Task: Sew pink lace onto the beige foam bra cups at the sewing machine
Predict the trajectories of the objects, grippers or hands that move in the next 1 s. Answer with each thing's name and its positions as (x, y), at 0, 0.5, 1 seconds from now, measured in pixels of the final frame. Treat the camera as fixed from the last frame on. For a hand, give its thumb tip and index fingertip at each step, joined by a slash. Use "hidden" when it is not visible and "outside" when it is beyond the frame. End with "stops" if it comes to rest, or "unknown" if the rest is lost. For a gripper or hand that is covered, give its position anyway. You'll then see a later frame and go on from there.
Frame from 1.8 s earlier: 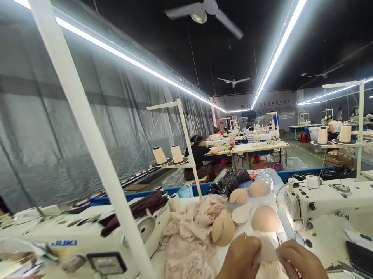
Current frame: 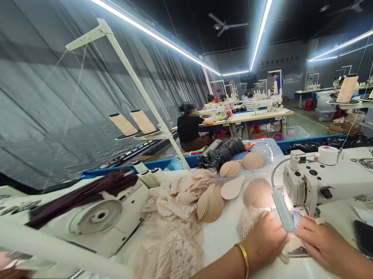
left hand: (287, 239)/(285, 237) (287, 226)/(284, 228) (286, 230)/(284, 232)
right hand: (302, 237)/(297, 245) (302, 231)/(294, 232) (303, 234)/(295, 237)

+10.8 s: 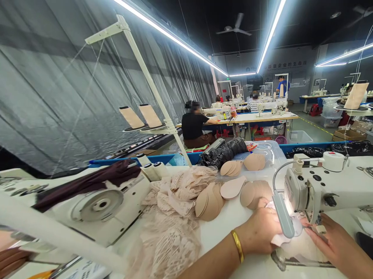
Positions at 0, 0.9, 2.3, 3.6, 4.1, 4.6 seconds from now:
beige foam bra cup: (296, 241) (295, 242) (274, 210) hidden hidden hidden
pink lace piece: (272, 208) (273, 207) (269, 201) hidden (268, 200) (268, 200)
left hand: (279, 237)/(280, 238) (279, 240)/(279, 239) (288, 243)/(289, 244) outside/(163, 277) outside/(201, 278) outside
right hand: (308, 228)/(299, 221) (309, 234)/(303, 228) (303, 241)/(297, 242) unknown

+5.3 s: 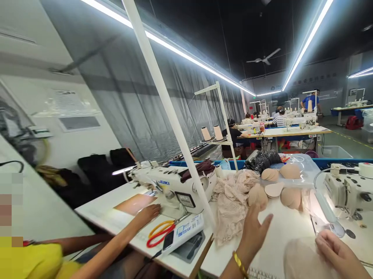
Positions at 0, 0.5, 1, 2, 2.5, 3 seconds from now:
pink lace piece: (304, 260) (306, 260) (316, 275) (286, 214) (280, 219) (282, 220)
beige foam bra cup: (259, 197) (259, 195) (299, 243) (319, 240) (324, 242) (327, 244)
left hand: (271, 214)/(267, 208) (252, 184)/(253, 186) (289, 228)/(288, 235) (310, 246)/(310, 247) (318, 243)/(314, 246) (321, 248)/(319, 247)
right hand: (315, 235)/(320, 252) (314, 233)/(318, 248) (316, 233)/(315, 243) (328, 238)/(322, 248) (339, 245)/(332, 254) (344, 252)/(336, 261)

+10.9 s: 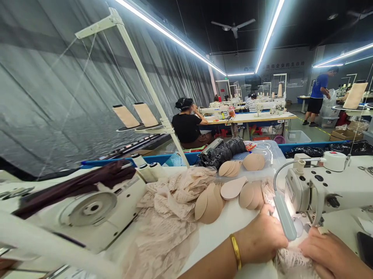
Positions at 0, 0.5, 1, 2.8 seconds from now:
pink lace piece: (294, 259) (300, 250) (298, 249) (298, 241)
left hand: (272, 239)/(277, 248) (291, 235)/(288, 240) (289, 239)/(286, 248) (284, 238)/(287, 242)
right hand: (318, 257)/(308, 265) (312, 235)/(304, 232) (314, 236)/(303, 226) (314, 235)/(299, 225)

